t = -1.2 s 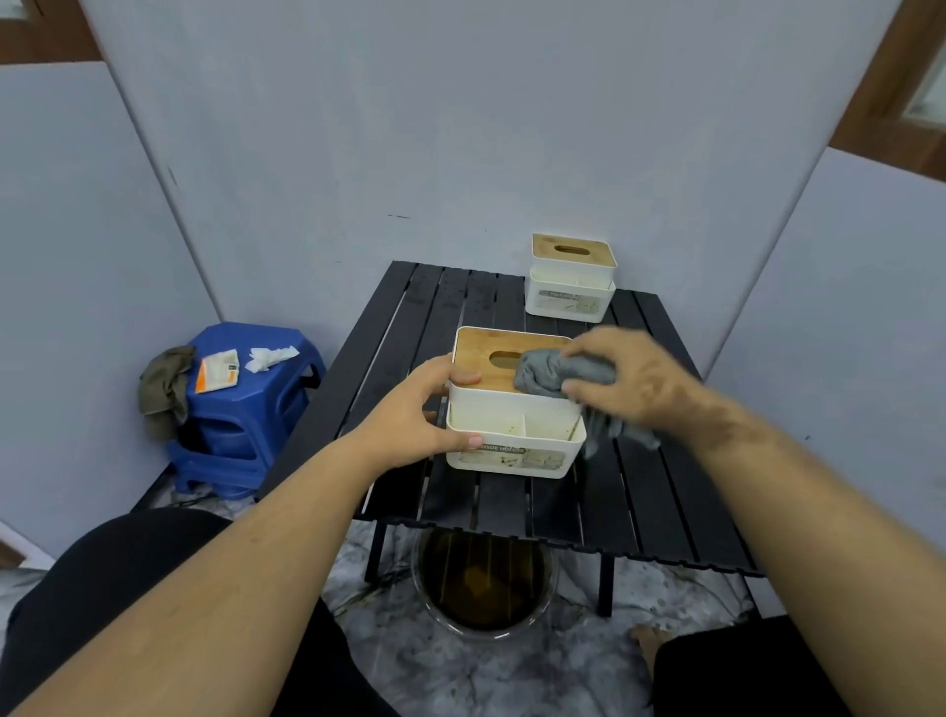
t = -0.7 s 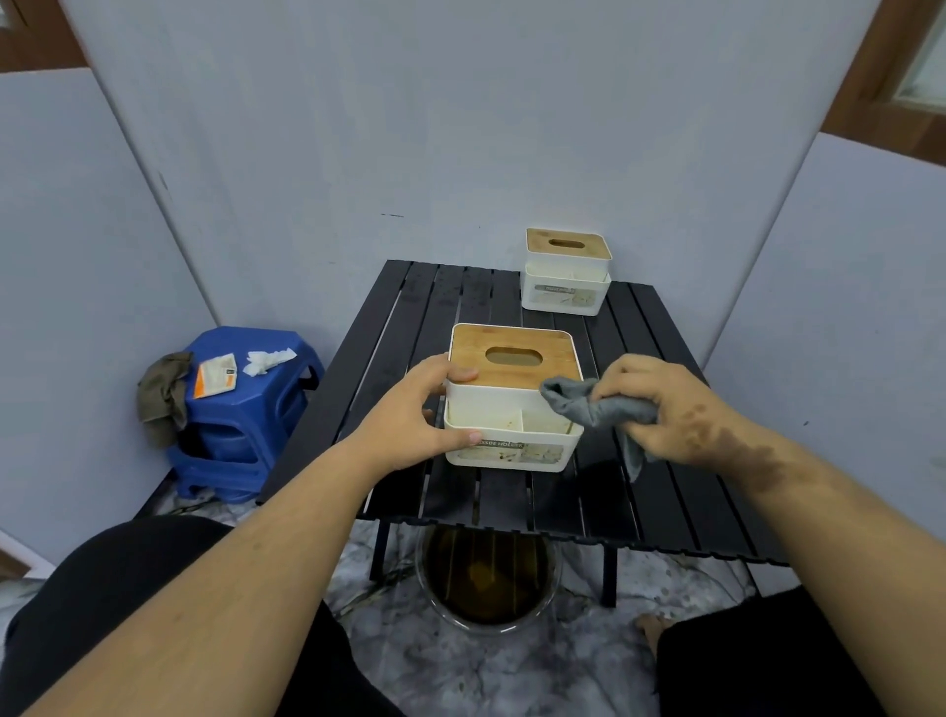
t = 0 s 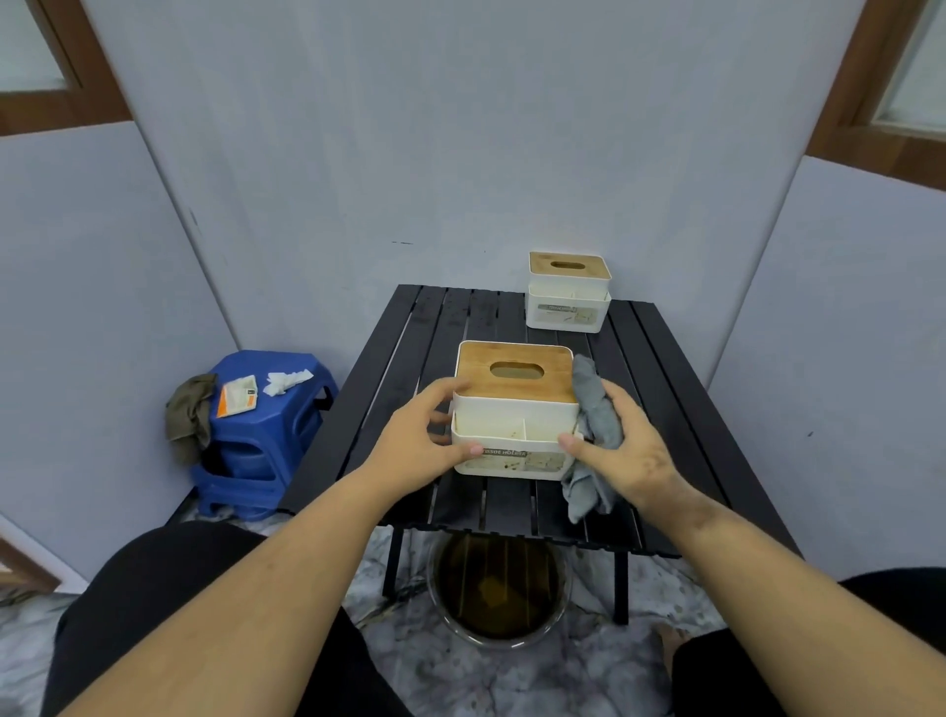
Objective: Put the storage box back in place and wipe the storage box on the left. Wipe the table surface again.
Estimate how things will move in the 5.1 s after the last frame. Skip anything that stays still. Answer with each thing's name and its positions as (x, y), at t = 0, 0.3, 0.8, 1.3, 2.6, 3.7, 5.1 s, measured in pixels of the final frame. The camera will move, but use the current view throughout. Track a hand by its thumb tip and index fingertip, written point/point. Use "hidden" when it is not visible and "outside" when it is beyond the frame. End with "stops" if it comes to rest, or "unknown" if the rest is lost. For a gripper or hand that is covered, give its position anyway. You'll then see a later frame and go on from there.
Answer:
white storage box with wooden lid: (514, 411) (506, 405) (454, 294) (456, 284) stops
grey cleaning cloth: (594, 435) (578, 425) (507, 300) (495, 289) (649, 439) (496, 388) (528, 464)
left hand: (481, 448)/(470, 379) (471, 439)/(461, 379) (428, 314)/(417, 273) (434, 300)/(427, 269) (433, 437)/(435, 403) (412, 466)/(405, 439) (373, 464)/(385, 436)
right hand: (558, 446)/(581, 384) (535, 451)/(571, 377) (473, 320)/(504, 266) (468, 302)/(493, 261) (633, 408)/(633, 371) (489, 380)/(490, 372) (524, 443)/(511, 446)

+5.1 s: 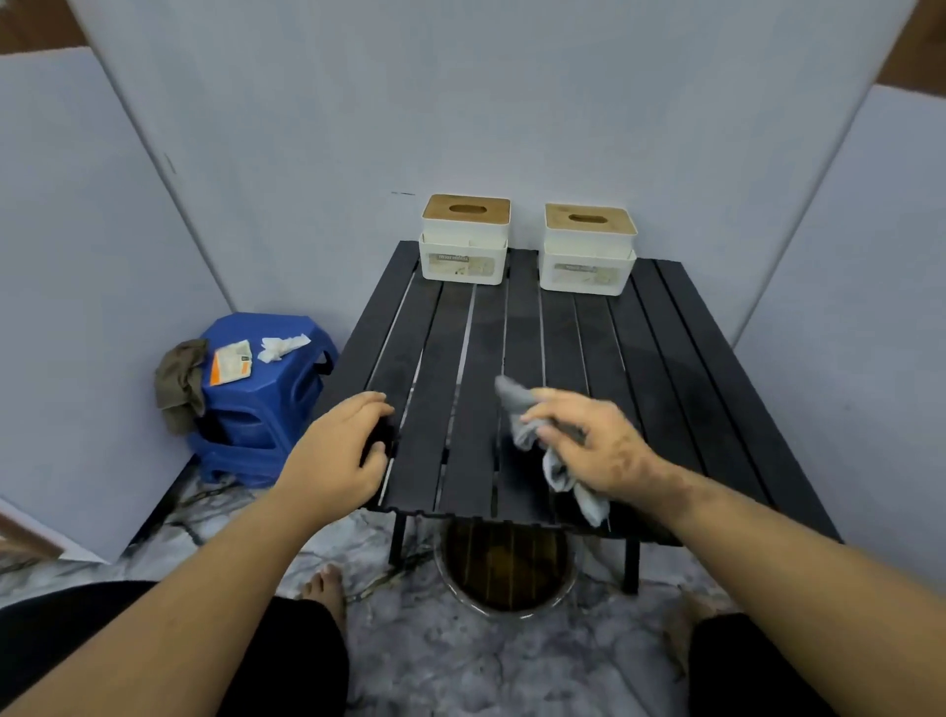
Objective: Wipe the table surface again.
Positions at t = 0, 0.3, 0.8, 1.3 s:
grey cleaning cloth: (547, 448) (617, 406) (536, 556) (547, 470)
left hand: (374, 444)/(387, 413) (414, 456)/(417, 420) (430, 462)/(422, 421) (443, 459)/(438, 422)
right hand: (543, 425)/(528, 428) (616, 390)/(605, 377) (524, 530)/(499, 527) (547, 442)/(527, 446)

